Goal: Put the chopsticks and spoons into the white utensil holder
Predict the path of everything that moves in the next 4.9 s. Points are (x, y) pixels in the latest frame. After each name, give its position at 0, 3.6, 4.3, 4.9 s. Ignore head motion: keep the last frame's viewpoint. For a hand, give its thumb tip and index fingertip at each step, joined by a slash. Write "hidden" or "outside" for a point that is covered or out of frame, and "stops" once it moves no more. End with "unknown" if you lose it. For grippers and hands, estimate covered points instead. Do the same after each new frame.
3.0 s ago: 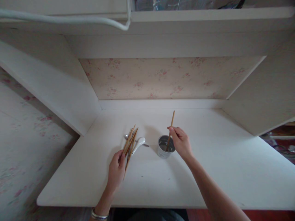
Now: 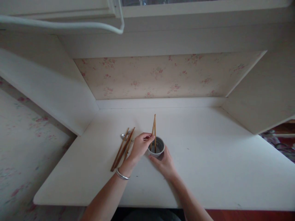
wooden chopstick: (127, 150) (159, 126) (157, 132) (157, 132)

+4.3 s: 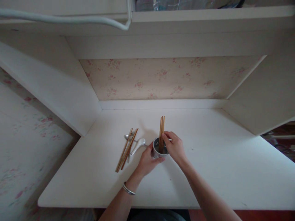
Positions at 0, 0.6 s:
right hand: (164, 133)/(161, 134) (158, 155)/(167, 137)

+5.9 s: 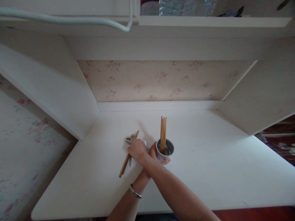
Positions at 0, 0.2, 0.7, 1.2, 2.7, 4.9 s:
dark wooden chopstick: (130, 153) (130, 154) (131, 151) (165, 125) (164, 135) hidden
wooden chopstick: (126, 161) (126, 161) (126, 161) (126, 161) (126, 161) (164, 132)
left hand: (168, 160)/(159, 142) (169, 160)/(159, 143) (168, 160)/(159, 143) (170, 160)/(163, 143) (172, 160)/(166, 145) (161, 138)/(163, 137)
right hand: (133, 147)/(133, 144) (134, 147)/(133, 141) (134, 147)/(133, 141) (161, 130)/(165, 124) (163, 153)/(170, 136) (163, 158)/(165, 141)

